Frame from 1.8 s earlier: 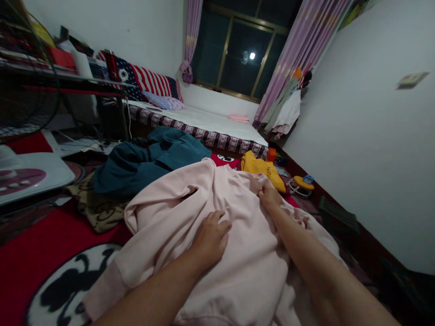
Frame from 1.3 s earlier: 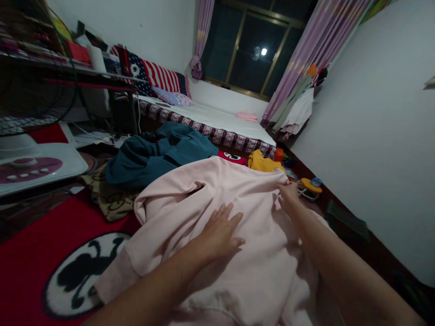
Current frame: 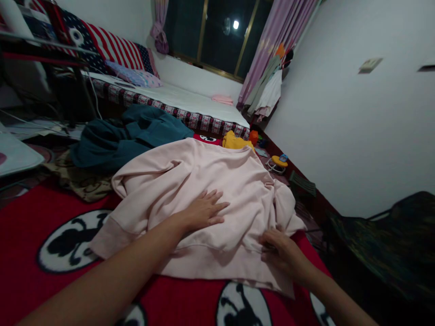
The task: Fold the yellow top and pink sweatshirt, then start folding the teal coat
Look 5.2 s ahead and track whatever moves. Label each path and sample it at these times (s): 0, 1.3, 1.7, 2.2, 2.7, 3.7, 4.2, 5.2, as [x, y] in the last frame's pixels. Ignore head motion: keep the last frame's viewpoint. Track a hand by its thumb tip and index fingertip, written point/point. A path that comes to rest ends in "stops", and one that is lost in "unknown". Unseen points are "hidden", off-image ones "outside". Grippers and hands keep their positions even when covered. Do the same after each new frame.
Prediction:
pink sweatshirt: [221, 206] [215, 200] [216, 200] [225, 201] stops
left hand: [224, 223]/[229, 206] [208, 166]/[208, 161] [213, 166]/[214, 160] [196, 199]/[201, 189] [137, 185]/[130, 168] [84, 106]/[88, 100] [158, 141]/[164, 136] [164, 131]/[165, 133]
right hand: [265, 254]/[263, 249] [226, 180]/[223, 171] [228, 176]/[228, 167] [204, 198]/[206, 184] [202, 202]/[204, 188] stops

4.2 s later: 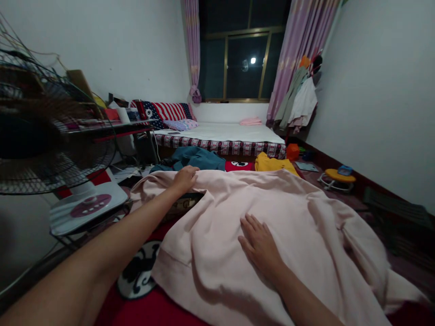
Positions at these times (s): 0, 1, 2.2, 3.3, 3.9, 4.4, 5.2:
pink sweatshirt: [265, 231] [265, 234] [261, 242] [255, 238] [265, 235] [268, 243] [260, 233]
left hand: [195, 176]/[200, 171] [200, 167]/[201, 168] [175, 235]/[180, 225] [194, 199]/[192, 201] [214, 213]/[214, 211] [215, 228]/[220, 213] [233, 196]/[237, 190]
right hand: [242, 236]/[241, 220] [243, 235]/[241, 220] [255, 292]/[258, 288] [238, 236]/[238, 214] [235, 232]/[233, 217] [239, 228]/[237, 226] [242, 227]/[237, 220]

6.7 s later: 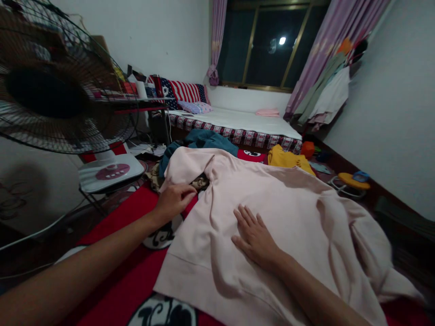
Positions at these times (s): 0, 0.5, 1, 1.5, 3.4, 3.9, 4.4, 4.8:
pink sweatshirt: [265, 222] [267, 225] [281, 230] [276, 228] [282, 233] [283, 224] [282, 237] [284, 242]
left hand: [194, 194]/[195, 195] [172, 187]/[164, 188] [269, 162]/[261, 152] [295, 272]/[297, 244] [254, 218]/[259, 210] [248, 224]/[254, 215] [246, 219]/[250, 210] [227, 210]/[236, 204]
right hand: [234, 236]/[232, 210] [264, 213]/[267, 202] [300, 203]/[295, 194] [286, 211]/[289, 203] [291, 180]/[289, 173] [259, 167]/[261, 163] [251, 187]/[249, 177] [270, 289]/[249, 278]

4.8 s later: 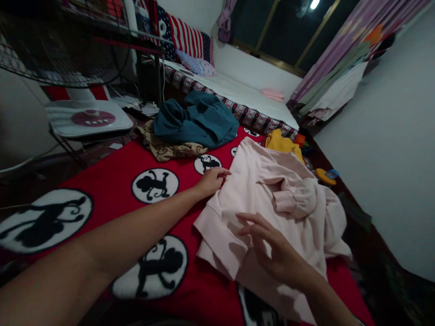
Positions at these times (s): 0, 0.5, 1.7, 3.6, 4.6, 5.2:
pink sweatshirt: [268, 213] [290, 218] [285, 223] [266, 207] [273, 213] [283, 220]
left hand: [222, 180]/[232, 176] [206, 244]/[219, 205] [221, 207]/[216, 213] [248, 157]/[248, 151] [241, 189]/[247, 183] [247, 218]/[252, 194]
right hand: [254, 244]/[238, 234] [274, 213]/[264, 210] [255, 263]/[246, 263] [266, 168]/[269, 164] [259, 241]/[244, 231] [272, 253]/[261, 249]

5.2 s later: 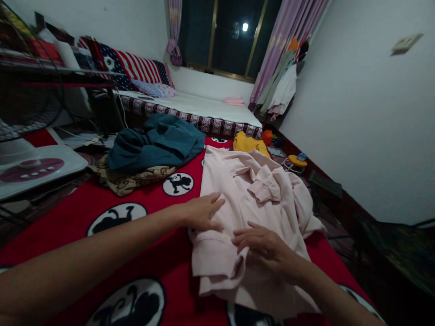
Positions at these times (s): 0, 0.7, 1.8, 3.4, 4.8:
pink sweatshirt: [255, 217] [251, 212] [251, 213] [251, 208] [254, 219]
left hand: [224, 227]/[226, 200] [235, 189]/[230, 175] [236, 194]/[233, 179] [224, 158]/[227, 148] [229, 229]/[228, 221]
right hand: [250, 254]/[239, 255] [242, 205]/[236, 204] [272, 178]/[274, 182] unknown

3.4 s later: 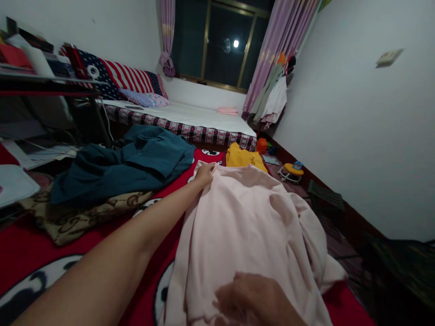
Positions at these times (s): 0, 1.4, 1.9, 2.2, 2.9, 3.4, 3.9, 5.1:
pink sweatshirt: [248, 240] [253, 279] [249, 264] [245, 264] [242, 268] [237, 261] [247, 265] [224, 245]
left hand: [214, 177]/[218, 164] [215, 306]/[216, 281] [226, 274]/[232, 244] [227, 270]/[232, 250] [221, 257]/[230, 255] [196, 199]/[205, 196] [204, 173]/[204, 168] [186, 196]/[192, 194]

